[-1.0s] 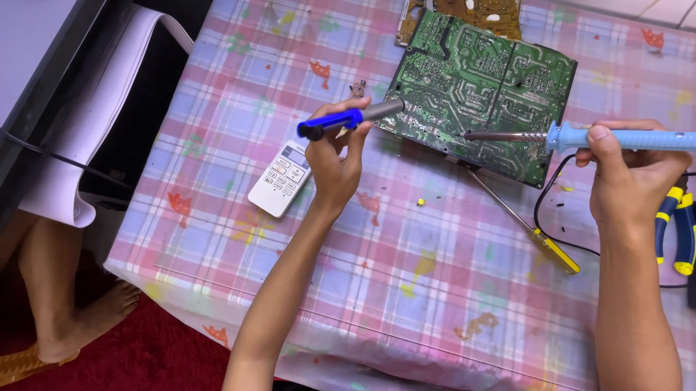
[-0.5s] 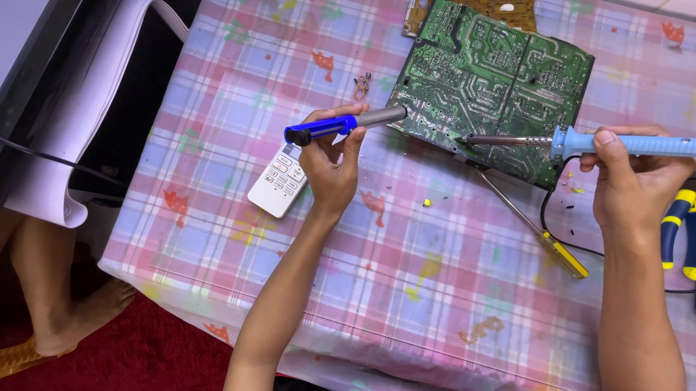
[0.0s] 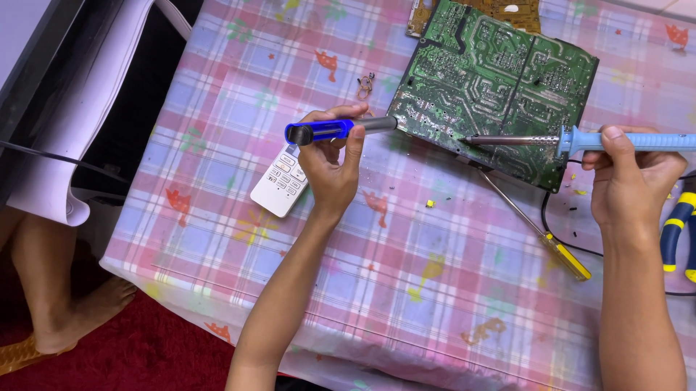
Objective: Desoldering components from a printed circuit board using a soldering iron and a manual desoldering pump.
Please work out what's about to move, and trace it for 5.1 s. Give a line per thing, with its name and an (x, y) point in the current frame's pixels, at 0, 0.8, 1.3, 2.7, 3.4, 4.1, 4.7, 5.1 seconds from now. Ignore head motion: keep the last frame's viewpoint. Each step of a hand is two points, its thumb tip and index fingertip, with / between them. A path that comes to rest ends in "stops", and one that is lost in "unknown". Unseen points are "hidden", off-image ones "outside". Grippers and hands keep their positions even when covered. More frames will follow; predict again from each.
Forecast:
blue and grey desoldering pump: (341, 129) (342, 144) (329, 151) (341, 147) (371, 154) (384, 141) (390, 144) (393, 145)
light blue soldering iron: (582, 141) (580, 139) (554, 81) (548, 75) (540, 78) stops
left hand: (357, 127)/(336, 117) (345, 169)/(358, 165) (311, 161)/(350, 174) (363, 151)/(344, 142) (404, 157)/(381, 129) (403, 152)/(375, 126) (409, 160)/(383, 133) (411, 160)/(385, 132)
right hand: (607, 128)/(614, 140) (605, 125)/(614, 129) (546, 80)/(557, 63) (533, 72)/(549, 59) (527, 89)/(528, 65) (527, 84)/(534, 62) (526, 86)/(529, 66) (529, 82)/(534, 62)

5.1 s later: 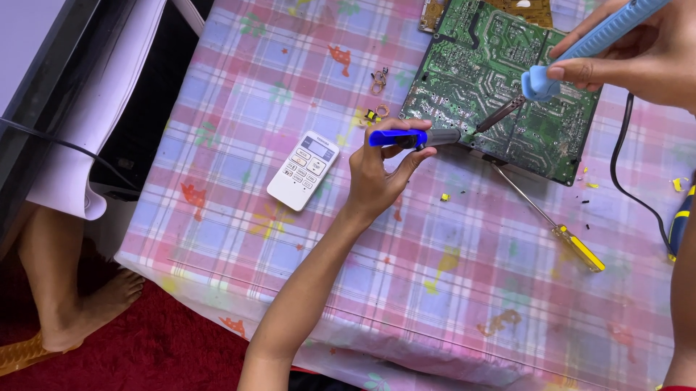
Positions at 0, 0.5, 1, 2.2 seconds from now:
blue and grey desoldering pump: (415, 138) (416, 138) (416, 138) (430, 139)
light blue soldering iron: (563, 66) (561, 66) (560, 66) (610, 128)
right hand: (551, 75)/(556, 55) (548, 78)/(552, 55) (547, 79)/(551, 56) (613, 118)/(621, 122)

